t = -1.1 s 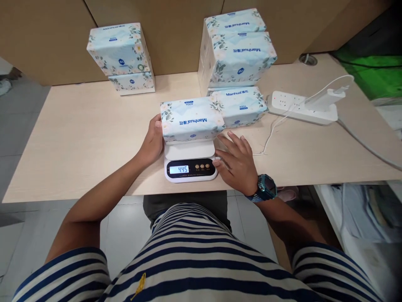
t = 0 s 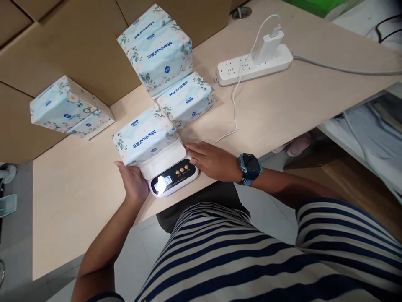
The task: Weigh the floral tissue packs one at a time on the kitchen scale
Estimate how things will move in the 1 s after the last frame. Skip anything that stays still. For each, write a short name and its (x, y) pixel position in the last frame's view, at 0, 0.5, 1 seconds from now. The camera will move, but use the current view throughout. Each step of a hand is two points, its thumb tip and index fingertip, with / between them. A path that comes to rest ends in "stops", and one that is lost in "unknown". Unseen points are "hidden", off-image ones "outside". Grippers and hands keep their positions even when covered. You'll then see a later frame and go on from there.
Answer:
right hand: (190, 162)/(180, 153) (193, 162)/(181, 154) (203, 162)/(200, 127)

